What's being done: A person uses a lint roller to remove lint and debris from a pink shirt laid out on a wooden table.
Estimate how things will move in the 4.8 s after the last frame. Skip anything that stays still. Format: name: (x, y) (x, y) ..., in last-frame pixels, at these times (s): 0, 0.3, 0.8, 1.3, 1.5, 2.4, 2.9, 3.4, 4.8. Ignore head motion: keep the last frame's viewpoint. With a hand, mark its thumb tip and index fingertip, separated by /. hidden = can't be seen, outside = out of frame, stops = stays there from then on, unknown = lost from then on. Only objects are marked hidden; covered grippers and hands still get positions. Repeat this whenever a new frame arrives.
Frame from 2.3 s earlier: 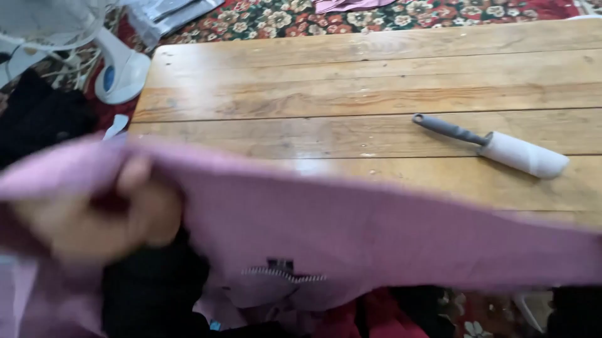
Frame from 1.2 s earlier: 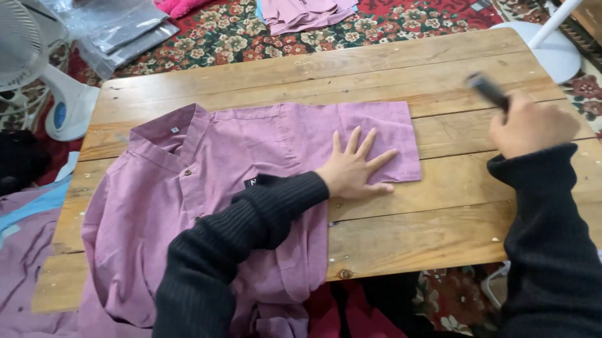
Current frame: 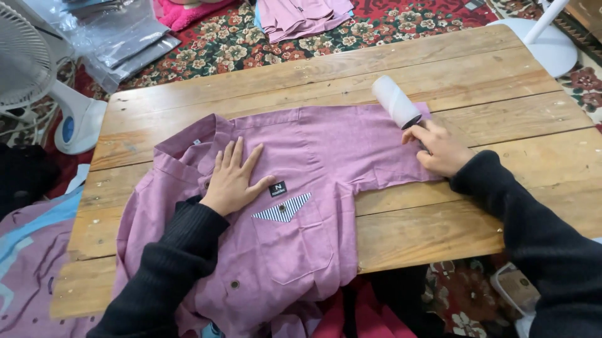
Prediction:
lint roller with gray handle: (406, 113) (429, 99) (354, 132) (385, 185) (440, 140) (356, 138) (319, 139) (269, 152) (372, 169)
left hand: (272, 179)/(260, 145) (284, 153)/(278, 126) (261, 152)/(253, 130) (255, 154)/(248, 130) (255, 156)/(247, 131) (252, 153)/(246, 133) (221, 149)/(227, 130) (222, 149)/(224, 130) (220, 152)/(221, 131)
right hand: (425, 153)/(404, 141) (443, 137)/(431, 128) (394, 135)/(372, 128) (428, 197)/(412, 176) (458, 170)/(466, 155) (387, 187)/(378, 151) (354, 172)/(339, 144) (317, 176)/(292, 154) (417, 202)/(421, 178)

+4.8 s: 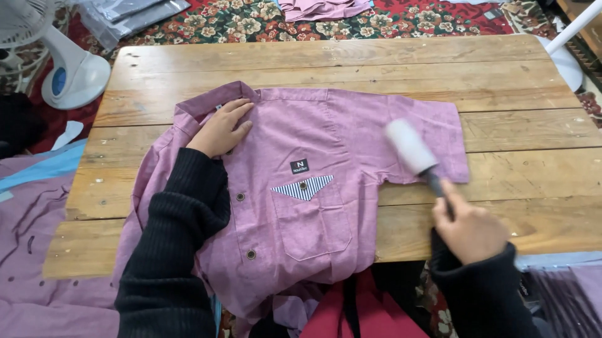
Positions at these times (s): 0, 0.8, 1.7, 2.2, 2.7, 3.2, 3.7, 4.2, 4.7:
pink short-sleeved shirt with striped pocket: (280, 197) (280, 197) (306, 196) (272, 171) (322, 182) (336, 198) (329, 205) (329, 185) (330, 166)
lint roller with gray handle: (420, 161) (473, 137) (376, 232) (395, 271) (587, 212) outside outside outside outside
left hand: (249, 126)/(252, 105) (247, 125)/(249, 105) (391, 47)/(381, 50) unknown
right hand: (444, 202)/(451, 179) (474, 177)/(483, 155) (370, 271)/(353, 256) (376, 302)/(368, 307) (519, 227)/(518, 214) (595, 207)/(582, 196) (589, 199)/(587, 195) unknown

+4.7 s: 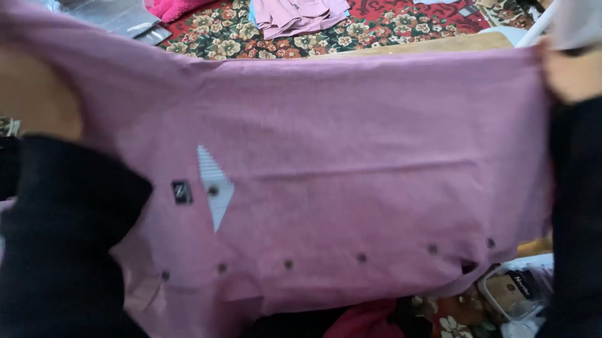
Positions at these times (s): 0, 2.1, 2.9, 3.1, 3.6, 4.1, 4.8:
pink short-sleeved shirt with striped pocket: (306, 183) (313, 203) (317, 205) (317, 205) (314, 202) (315, 206) (318, 201)
lint roller with gray handle: (578, 28) outside (534, 231) (543, 225) (557, 191) outside outside
left hand: (19, 21)/(42, 16) (160, 230)/(128, 212) (161, 232)/(128, 212) (159, 232)/(126, 215) (154, 231)/(120, 217) (152, 233)/(119, 217) (156, 229)/(126, 214)
right hand: (529, 53)/(550, 49) (589, 229)/(600, 246) (534, 268)/(541, 259) (546, 255)/(561, 242) (538, 223)/(561, 229) (598, 246)/outside (586, 218)/outside

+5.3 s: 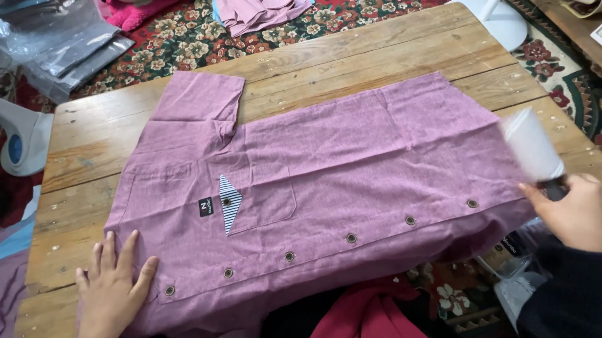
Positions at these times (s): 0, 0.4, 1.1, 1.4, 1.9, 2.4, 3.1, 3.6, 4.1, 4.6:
lint roller with gray handle: (540, 160) (377, 194) (475, 166) (422, 183) (452, 136) (445, 107) (477, 156) (403, 187) (392, 163) (302, 142)
left hand: (155, 263)/(132, 234) (188, 233)/(170, 198) (192, 231)/(170, 198) (194, 231)/(173, 198) (192, 233)/(170, 199) (192, 233)/(171, 200) (193, 233)/(170, 199) (192, 231)/(169, 197) (177, 230)/(163, 201) (144, 230)/(119, 219)
right hand: (528, 188)/(557, 192) (415, 203)/(405, 184) (494, 196)/(499, 188) (445, 218)/(442, 199) (455, 171)/(465, 167) (453, 134)/(458, 136) (484, 188)/(494, 190) (420, 216)/(432, 219) (427, 193)/(425, 184) (336, 143)/(319, 140)

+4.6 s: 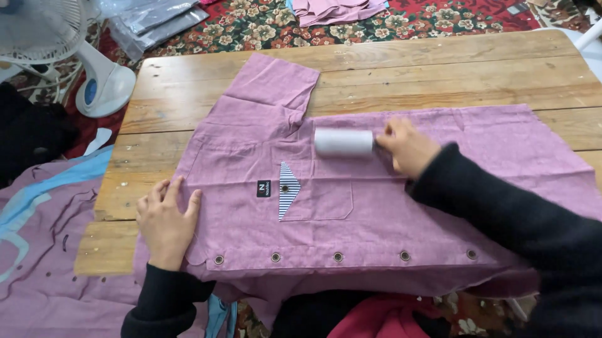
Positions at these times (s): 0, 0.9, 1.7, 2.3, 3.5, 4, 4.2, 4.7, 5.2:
lint roller with gray handle: (361, 142) (449, 224) (522, 235) (527, 166) (344, 135) (329, 180) (301, 179) (251, 165) (231, 151)
left hand: (202, 193)/(182, 178) (192, 194)/(167, 180) (192, 193)/(172, 181) (193, 191)/(172, 180) (179, 211)/(184, 183) (175, 220)/(176, 175) (171, 220)/(173, 175) (166, 219)/(168, 173) (158, 199)/(147, 166)
right hand: (396, 149)/(379, 143) (490, 221)/(465, 220) (564, 243)/(535, 230) (559, 175)/(545, 165) (373, 144)/(362, 137) (370, 185)/(346, 176) (335, 188)/(325, 181) (287, 171)/(278, 165) (266, 166)/(258, 153)

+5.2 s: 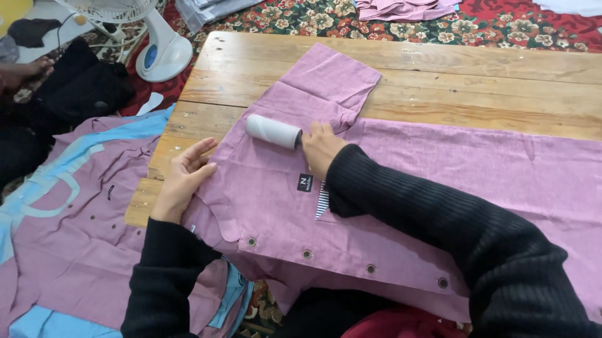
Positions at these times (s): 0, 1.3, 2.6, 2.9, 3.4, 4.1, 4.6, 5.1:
lint roller with gray handle: (287, 135) (296, 202) (421, 202) (470, 222) (514, 263) (559, 166) outside outside
left hand: (216, 169)/(211, 137) (225, 176)/(223, 148) (228, 177)/(231, 148) (227, 178)/(229, 148) (227, 175)/(230, 144) (229, 177)/(231, 148) (230, 177)/(232, 148) (230, 184)/(228, 160)
right hand: (317, 155)/(312, 141) (331, 208)/(320, 201) (467, 214)/(444, 208) (503, 238)/(491, 225) (562, 269)/(541, 255) outside/(584, 171) outside outside

